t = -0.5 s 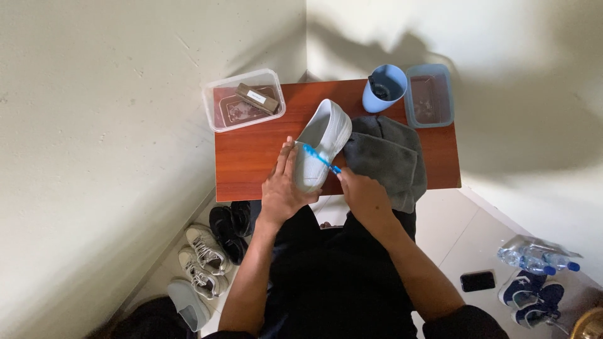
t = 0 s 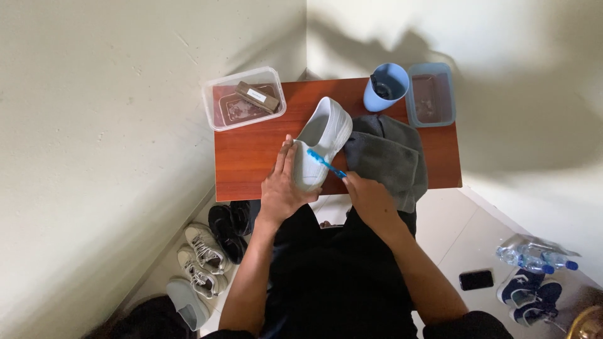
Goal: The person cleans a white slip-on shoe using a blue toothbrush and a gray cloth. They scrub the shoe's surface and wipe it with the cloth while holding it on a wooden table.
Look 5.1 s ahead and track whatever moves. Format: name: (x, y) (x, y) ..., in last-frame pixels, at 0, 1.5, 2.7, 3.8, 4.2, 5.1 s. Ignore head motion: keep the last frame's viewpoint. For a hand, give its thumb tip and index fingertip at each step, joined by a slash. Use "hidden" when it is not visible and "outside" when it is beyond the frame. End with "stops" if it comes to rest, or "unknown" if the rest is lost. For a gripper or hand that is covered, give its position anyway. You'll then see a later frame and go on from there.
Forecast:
blue toothbrush: (326, 164) (330, 144) (335, 159) (327, 159) (324, 174) (345, 154)
right hand: (345, 178)/(348, 187) (347, 162)/(343, 173) (350, 176)/(350, 189) (347, 177)/(350, 187) (345, 186)/(347, 195) (361, 170)/(355, 183)

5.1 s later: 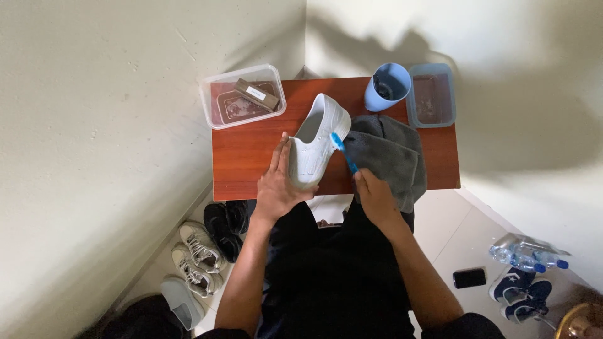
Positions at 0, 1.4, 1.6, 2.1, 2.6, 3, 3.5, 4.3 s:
blue toothbrush: (345, 153) (324, 161) (322, 179) (326, 159) (332, 158) (332, 174) (331, 141) (351, 169)
right hand: (361, 170)/(355, 182) (344, 178)/(343, 189) (343, 191)/(345, 206) (340, 176)/(341, 181) (346, 173)/(347, 187) (347, 188)/(344, 204) (345, 158)/(339, 168) (365, 192)/(362, 189)

